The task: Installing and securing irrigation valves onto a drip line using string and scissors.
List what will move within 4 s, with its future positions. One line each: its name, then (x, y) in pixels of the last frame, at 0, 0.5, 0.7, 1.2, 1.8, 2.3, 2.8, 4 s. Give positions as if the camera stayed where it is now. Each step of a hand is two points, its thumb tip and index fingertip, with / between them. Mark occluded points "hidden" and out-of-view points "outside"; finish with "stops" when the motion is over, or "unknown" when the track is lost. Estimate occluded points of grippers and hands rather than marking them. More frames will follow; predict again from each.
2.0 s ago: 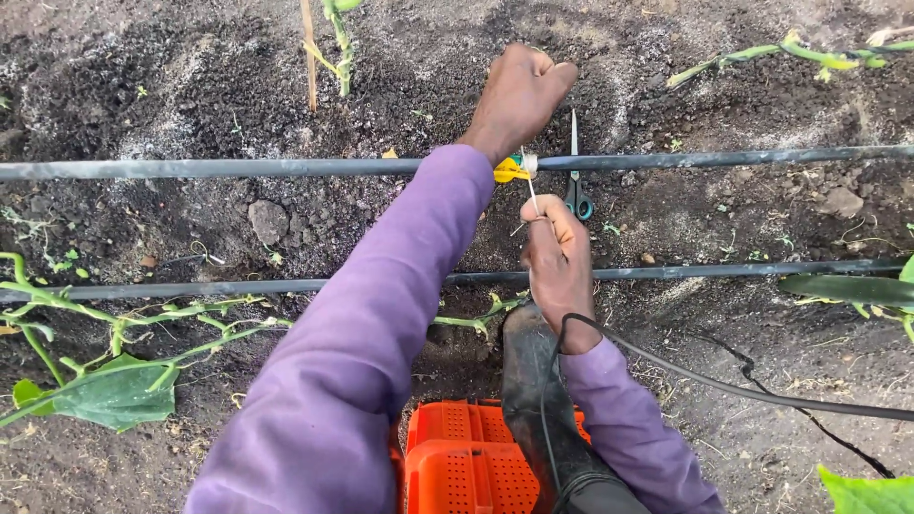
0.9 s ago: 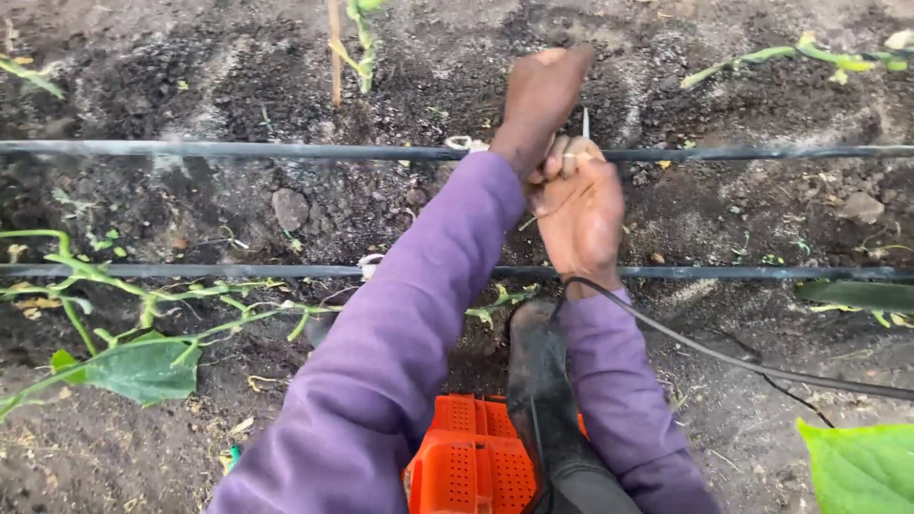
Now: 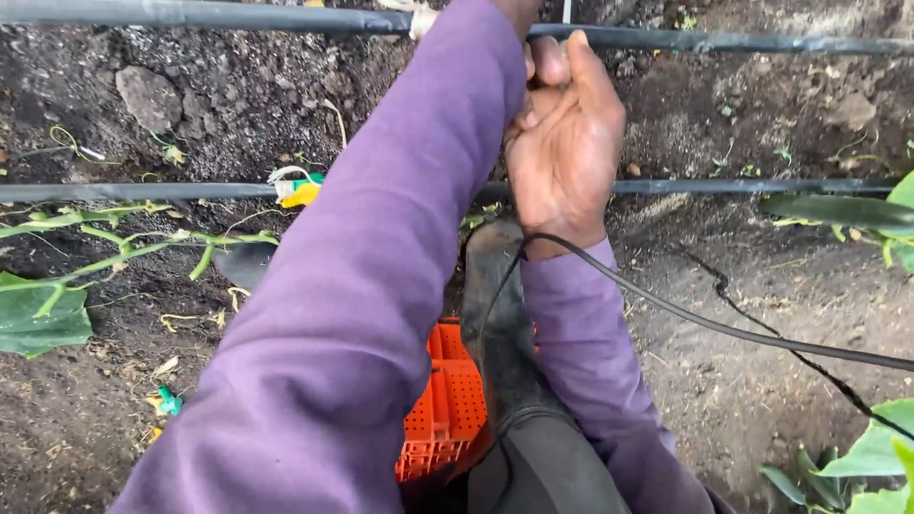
green and yellow valve: (469, 36) (469, 36) (469, 36) (457, 56) (476, 71) (468, 67) (464, 68) (470, 34)
black drip line: (628, 39) (628, 39) (628, 39) (614, 47) (634, 45) (608, 33) (603, 37) (600, 9)
white string: (516, 5) outside outside outside (534, 18) (505, 45) (497, 50) (499, 23)
left hand: outside/(541, 12) outside outside (485, 27)/(481, 43) (495, 27)/(489, 24) (476, 37)/(484, 31) (467, 40)/(465, 43) (474, 19)/outside
right hand: (581, 37)/(560, 69) (583, 26)/(564, 55) (573, 38)/(559, 59) (537, 45)/(517, 61) (504, 48)/(505, 60) (510, 22)/(495, 29) (509, 33)/(515, 30) (504, 48)/(494, 51)

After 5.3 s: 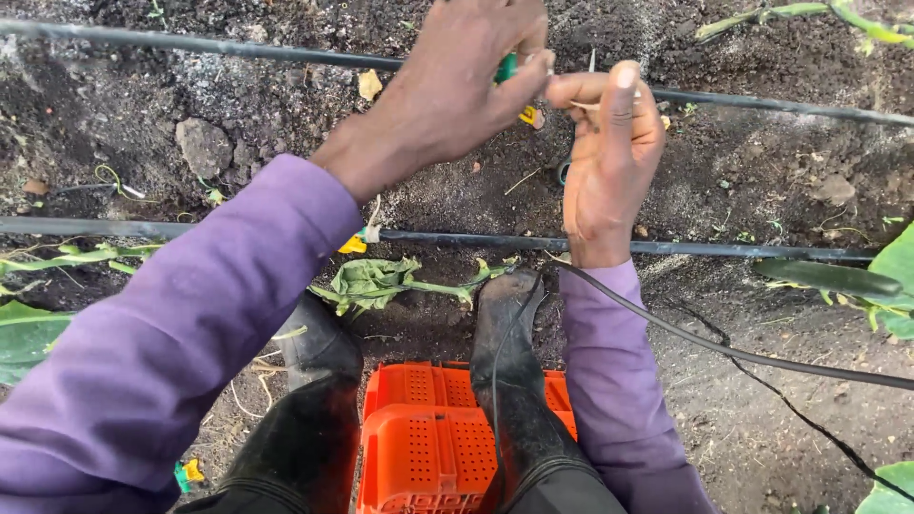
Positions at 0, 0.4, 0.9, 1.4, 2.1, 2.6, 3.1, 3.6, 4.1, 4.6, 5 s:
teal-handled scissors: (591, 64) (591, 64) (591, 64) (591, 64) (591, 64) (591, 64) (591, 64) (592, 119) (600, 174) (533, 206) (514, 226)
green and yellow valve: (517, 89) (561, 160) (574, 297) (601, 310) (560, 180) (540, 183) (522, 75) (519, 79) (511, 78) (523, 78) (523, 78)
black drip line: (664, 94) (734, 149) (750, 239) (751, 258) (663, 234) (648, 220) (605, 104) (619, 100) stops
white string: (583, 106) (638, 172) (683, 300) (698, 346) (583, 273) (575, 247) (572, 116) (577, 99) stops
white string: hidden hidden hidden hidden (478, 259) (475, 241) hidden hidden hidden (450, 88) (450, 88)
left hand: (545, 61)/(521, 69) (595, 96)/(537, 114) (687, 241)/(596, 276) (698, 294)/(672, 347) (631, 211)/(550, 217) (606, 201)/(531, 213) (537, 49)/(493, 75) (511, 73)/(500, 78) (495, 80)/(502, 58) (482, 205)/(505, 194) (454, 230)/(488, 214)
right hand: (629, 76)/(568, 91) (702, 138)/(613, 180) (754, 255)/(674, 308) (771, 318)/(692, 351) (721, 271)/(686, 322) (700, 224)/(679, 283) (639, 118)/(621, 117) (555, 170)/(587, 159) (600, 215)/(607, 210) (536, 252)/(549, 253) (539, 263)/(529, 257)

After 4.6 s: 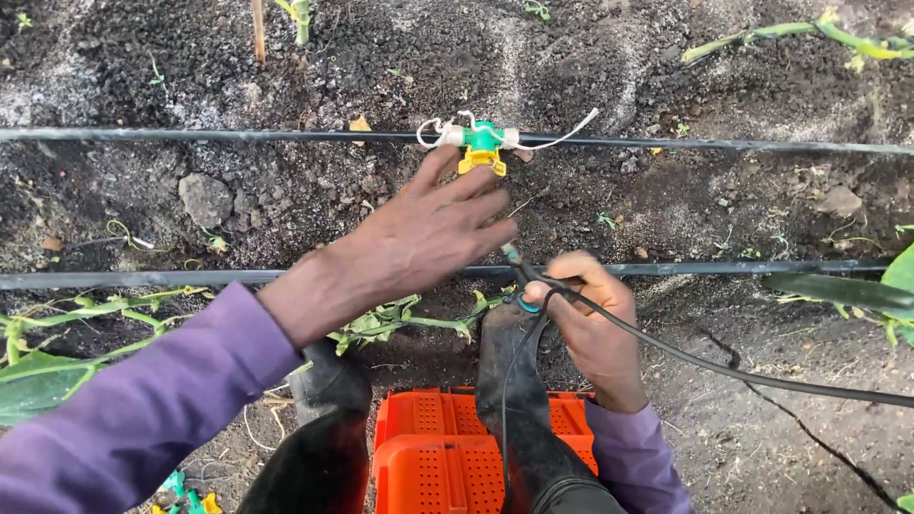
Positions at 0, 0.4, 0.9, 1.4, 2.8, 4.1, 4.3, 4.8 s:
teal-handled scissors: (513, 257) (500, 275) (501, 243) (497, 208) (491, 163) (524, 207) (522, 194) (521, 170)
white string: (561, 138) (561, 138) (561, 138) (561, 138) (561, 138) (570, 88) (571, 98) (567, 95)
left hand: (474, 242)/(496, 230) (447, 268)/(480, 251) (486, 192)/(527, 130) (481, 123)/(469, 121) (466, 138)/(487, 134) (540, 109)/(532, 135) (551, 127)/(539, 137) (558, 124)/(541, 129)
right hand: (529, 288)/(543, 289) (532, 299)/(523, 291) (502, 299)/(498, 287) (510, 251)/(489, 247) (494, 211)/(471, 188) (502, 256)/(549, 279) (507, 241)/(552, 258) (508, 215)/(560, 239)

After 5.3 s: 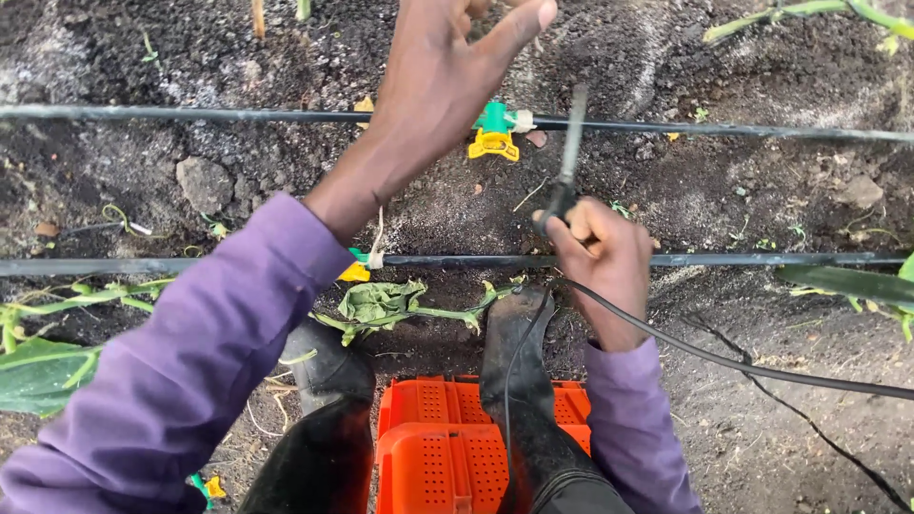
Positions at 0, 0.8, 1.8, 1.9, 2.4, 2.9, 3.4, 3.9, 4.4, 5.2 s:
teal-handled scissors: (567, 174) (466, 230) (481, 219) (484, 218) (511, 204) (520, 197) (540, 149) (535, 146) (544, 144) (507, 82)
green and yellow valve: (494, 130) (494, 130) (494, 130) (494, 130) (494, 130) (494, 130) (460, 183) (453, 183) (459, 183) (446, 179)
white string: (536, 36) (512, 4) stops
white string: hidden (447, 122) (449, 144) (448, 149) (451, 155) (452, 164) (453, 169) (451, 173) (451, 169) (440, 166)
left hand: (544, 5)/outside (433, 138)/(419, 107) (428, 178)/(424, 173) (425, 176)/(427, 176) (429, 196)/(432, 187) (427, 213)/(438, 194) (428, 218)/(446, 201) (455, 213)/(464, 212) (438, 206)/(447, 215) (422, 191)/(395, 213)
right hand: (543, 216)/(591, 253) (468, 284)/(480, 286) (469, 261)/(495, 281) (472, 261)/(498, 279) (495, 246)/(516, 265) (499, 239)/(522, 259) (490, 206)/(480, 176) (483, 196)/(479, 179) (493, 190)/(486, 174) (444, 135)/(447, 111)

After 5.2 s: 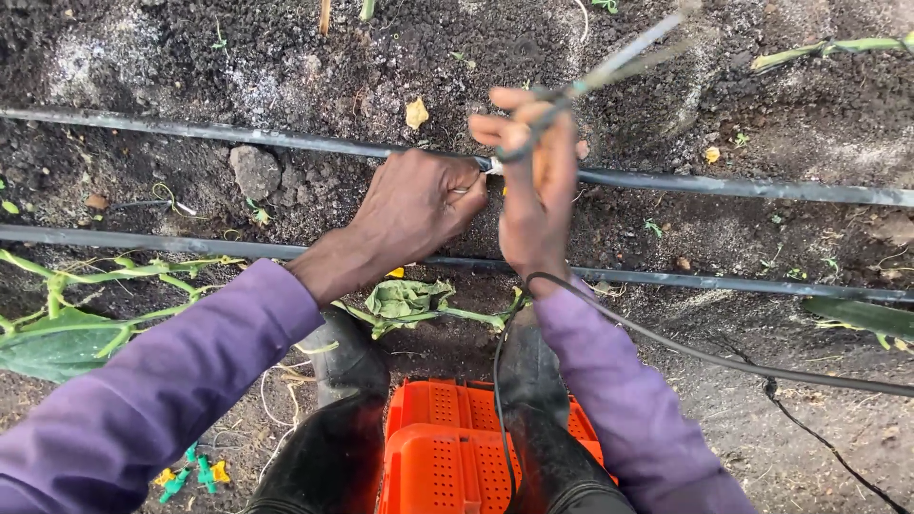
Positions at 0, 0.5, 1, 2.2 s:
teal-handled scissors: (577, 90) (547, 77) (534, 82) (517, 222)
white string: (490, 167) hidden hidden (491, 139)
left hand: (468, 190)/(442, 209) (476, 194)/(464, 217) (465, 207)/(432, 223) (481, 162)/(470, 183)
right hand: (510, 135)/(510, 114) (482, 123)/(499, 81) (472, 127)/(488, 101) (532, 256)/(526, 263)

